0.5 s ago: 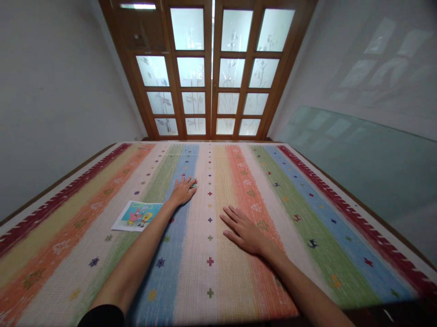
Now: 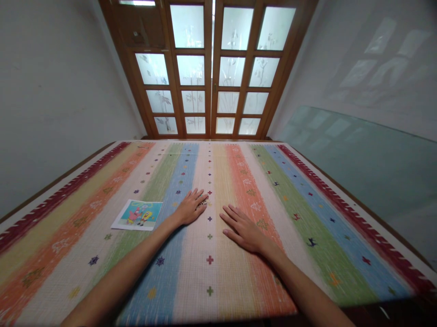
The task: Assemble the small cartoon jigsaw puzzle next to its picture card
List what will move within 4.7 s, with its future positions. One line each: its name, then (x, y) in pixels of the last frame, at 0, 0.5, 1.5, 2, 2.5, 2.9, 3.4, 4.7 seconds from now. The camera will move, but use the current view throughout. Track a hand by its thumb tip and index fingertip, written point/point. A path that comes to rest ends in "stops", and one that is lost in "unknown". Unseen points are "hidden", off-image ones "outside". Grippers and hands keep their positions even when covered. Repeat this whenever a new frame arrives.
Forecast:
pile of small jigsaw pieces: (201, 202) (214, 228) (207, 235) (205, 238) (206, 240) (210, 240) stops
small turquoise jigsaw piece: hidden hidden hidden hidden hidden (189, 197) (186, 189) (185, 191)
left hand: (206, 205)/(208, 196) (221, 235)/(225, 219) (197, 212)/(201, 216) (200, 226)/(205, 225) (201, 228)/(201, 229) (188, 197)/(189, 197) (185, 191)/(186, 191) (192, 246)/(192, 244)
right hand: (224, 232)/(219, 216) (227, 225)/(222, 213) (219, 233)/(212, 222) (214, 241)/(206, 230) (216, 241)/(211, 235) (225, 229)/(214, 227) (227, 225)/(220, 225) (221, 230)/(217, 231)

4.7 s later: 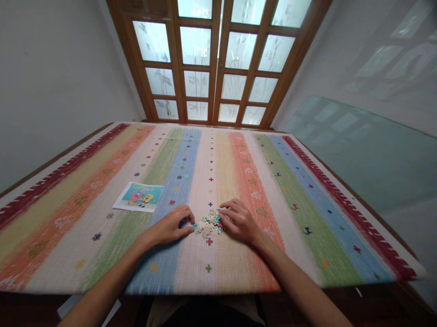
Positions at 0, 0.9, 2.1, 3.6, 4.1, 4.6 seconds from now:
small turquoise jigsaw piece: (195, 226) (186, 195) (180, 176) stops
left hand: (192, 228)/(192, 227) (185, 196)/(186, 197) (198, 214)/(201, 214) (192, 177)/(192, 180) (189, 190)/(193, 190) (201, 223)/(203, 225)
right hand: (222, 215)/(217, 216) (221, 215)/(218, 218) (221, 215)/(219, 219) (222, 215)/(221, 219) (220, 218)/(218, 222) (210, 236)/(208, 230)

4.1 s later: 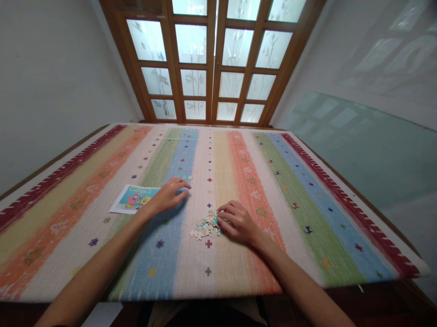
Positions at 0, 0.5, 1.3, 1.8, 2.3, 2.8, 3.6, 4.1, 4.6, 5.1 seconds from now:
left hand: (187, 192)/(191, 191) (200, 225)/(202, 226) (173, 174)/(172, 176) (182, 184)/(184, 184) (204, 222)/(205, 221) (196, 179)/(197, 180) (192, 183)/(194, 184) (205, 222)/(209, 220) (200, 233)/(200, 231) (197, 229)/(198, 229)
right hand: (219, 219)/(217, 223) (209, 238)/(207, 232) (211, 239)/(208, 233) (211, 237)/(209, 233) (211, 236)/(211, 233) (211, 234)/(211, 233) (213, 230)/(213, 231) (213, 227)/(214, 229) (213, 230)/(210, 229) (210, 234)/(209, 234)

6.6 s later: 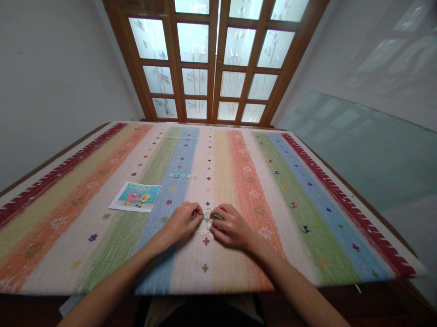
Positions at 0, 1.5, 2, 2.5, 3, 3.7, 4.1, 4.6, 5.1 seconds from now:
small turquoise jigsaw piece: hidden hidden (190, 196) (172, 179) stops
small light blue jigsaw piece: hidden hidden hidden hidden hidden (209, 213) (187, 183) (183, 181) (182, 181)
left hand: (198, 216)/(200, 217) (203, 239)/(202, 236) (188, 197)/(187, 200) (176, 180)/(175, 181) (196, 204)/(197, 203) (207, 217)/(210, 210) (187, 187)/(187, 183) (182, 184)/(182, 179) (189, 199)/(191, 195)
right hand: (211, 228)/(213, 231) (212, 228)/(213, 231) (213, 229)/(214, 233) (216, 240)/(216, 240) (213, 221)/(214, 226) (227, 203)/(215, 209) (227, 203)/(216, 211) (226, 205)/(216, 212) (214, 224)/(212, 221)

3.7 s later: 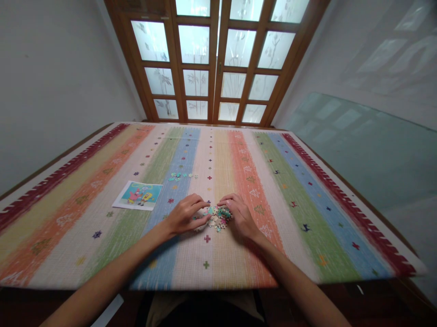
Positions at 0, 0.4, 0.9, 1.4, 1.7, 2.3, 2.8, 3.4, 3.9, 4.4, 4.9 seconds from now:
small light blue jigsaw piece: (210, 211) (189, 182) (184, 180) stops
small turquoise jigsaw piece: hidden hidden hidden hidden hidden (204, 207) (190, 180) stops
small pale jigsaw piece: hidden hidden hidden hidden hidden hidden hidden hidden hidden (209, 206) (196, 182)
left hand: (208, 215)/(211, 208) (188, 187)/(189, 182) (183, 183)/(184, 179) (190, 198)/(192, 194) (196, 231)/(198, 226) (200, 206)/(200, 210) (188, 181)/(187, 184) (189, 184)/(190, 185) (195, 193)/(197, 194) (210, 209)/(210, 210) (198, 184)/(196, 182)
right hand: (227, 201)/(216, 208) (227, 201)/(217, 209) (226, 203)/(216, 210) (215, 223)/(213, 219) (213, 227)/(212, 227) (214, 216)/(210, 213) (220, 215)/(213, 215) (225, 213)/(217, 213) (215, 218)/(211, 217) (216, 218)/(215, 219) (217, 218)/(215, 219)

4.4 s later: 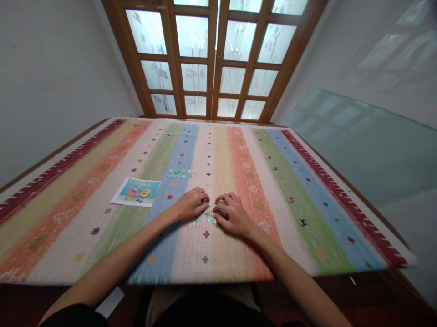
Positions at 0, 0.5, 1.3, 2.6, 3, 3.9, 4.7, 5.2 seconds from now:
small pale jigsaw piece: (208, 203) (194, 178) stops
small multicoloured jigsaw piece: hidden hidden hidden hidden hidden hidden (222, 204) (181, 184)
left hand: (209, 205)/(209, 206) (197, 180)/(195, 179) (198, 197)/(199, 195) (173, 178)/(171, 183) (169, 179)/(167, 183) (206, 205)/(208, 205) (222, 207)/(223, 208) (180, 184)/(182, 184)
right hand: (215, 214)/(214, 215) (216, 214)/(214, 215) (222, 208)/(215, 208) (221, 208)/(216, 210) (224, 207)/(216, 208) (221, 206)/(217, 208) (234, 201)/(226, 199) (226, 201)/(223, 201)

